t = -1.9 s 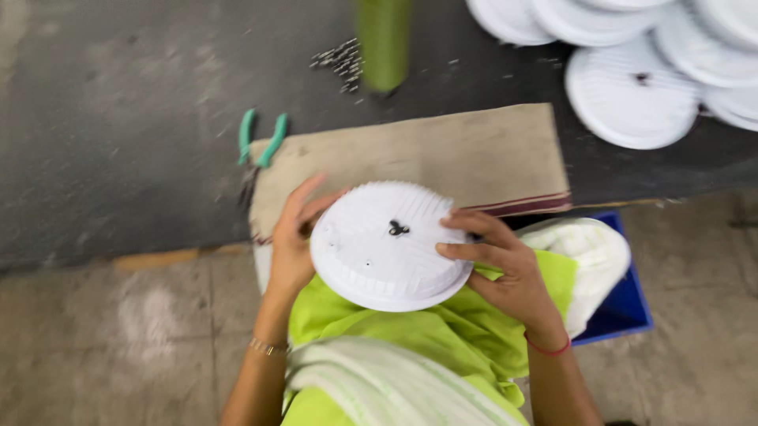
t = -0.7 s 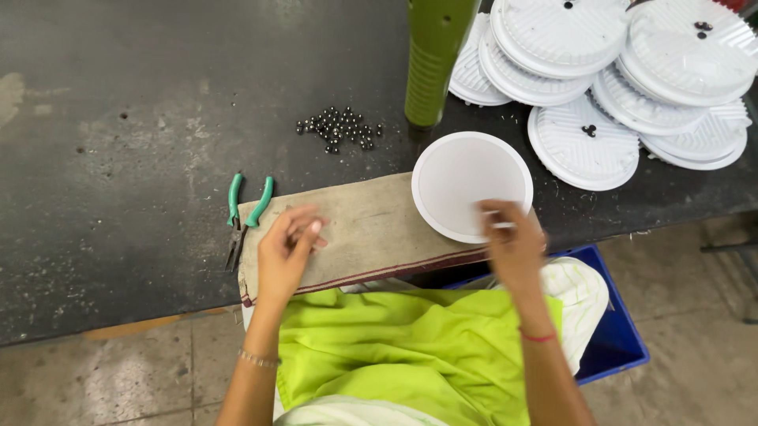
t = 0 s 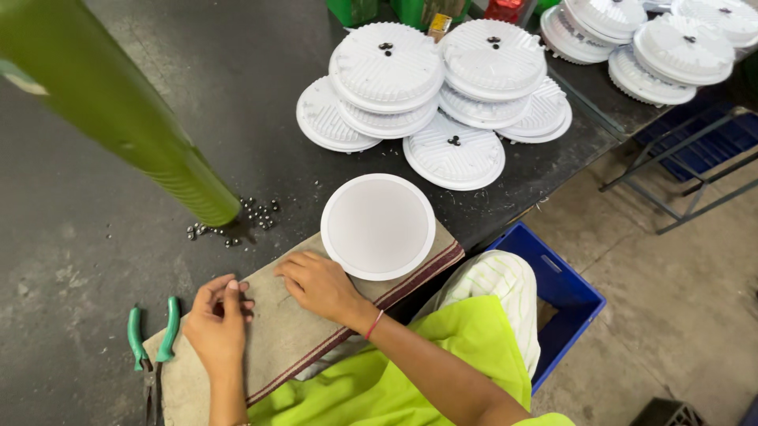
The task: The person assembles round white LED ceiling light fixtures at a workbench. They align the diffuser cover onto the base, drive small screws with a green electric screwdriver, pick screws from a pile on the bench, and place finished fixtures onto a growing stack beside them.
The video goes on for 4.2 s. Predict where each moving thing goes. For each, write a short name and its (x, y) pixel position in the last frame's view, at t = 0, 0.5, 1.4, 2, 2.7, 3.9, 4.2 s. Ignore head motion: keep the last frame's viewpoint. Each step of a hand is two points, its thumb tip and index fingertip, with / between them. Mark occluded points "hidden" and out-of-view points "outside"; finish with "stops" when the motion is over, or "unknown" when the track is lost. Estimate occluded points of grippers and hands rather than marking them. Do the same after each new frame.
bunch of small black screws: (237, 222) (237, 222) (236, 212) (238, 205) (188, 208) (172, 228) (176, 227)
left hand: (233, 284)/(234, 278) (247, 276)/(246, 272) (243, 246)/(212, 198) (243, 212)/(229, 190) (168, 182)/(196, 173) (144, 214)/(153, 202) (149, 216)/(159, 199)
right hand: (289, 281)/(281, 274) (291, 277)/(286, 271) (282, 226)/(258, 180) (256, 223)/(236, 193) (206, 212)/(184, 192) (223, 231)/(215, 220) (220, 236)/(217, 215)

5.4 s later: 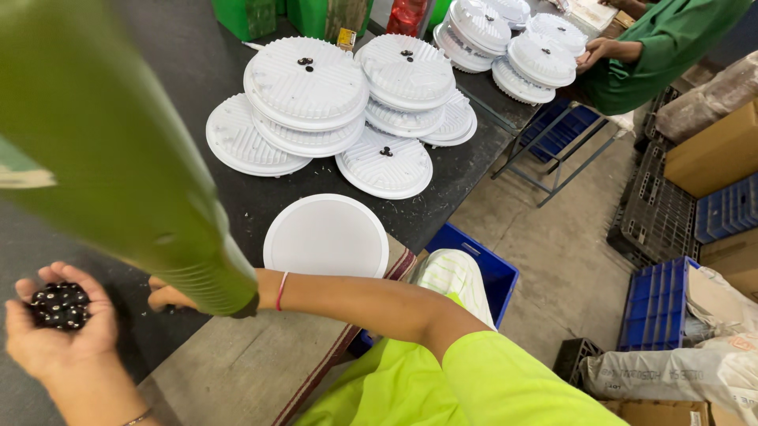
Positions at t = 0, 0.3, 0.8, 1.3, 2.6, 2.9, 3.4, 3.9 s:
bunch of small black screws: (59, 306) (77, 298) (74, 294) hidden (400, 35) hidden hidden hidden
left hand: (4, 300)/(22, 282) (27, 289)/(50, 271) (8, 291)/(45, 278) (140, 246)/(154, 263) (178, 246)/(164, 241) (181, 258)/(170, 252) (185, 250)/(175, 247) (187, 247)/(179, 246)
right hand: (172, 312)/(155, 311) (141, 290)/(128, 290) (154, 247)/(138, 248) (148, 244)/(136, 245) (419, 8)/outside unknown

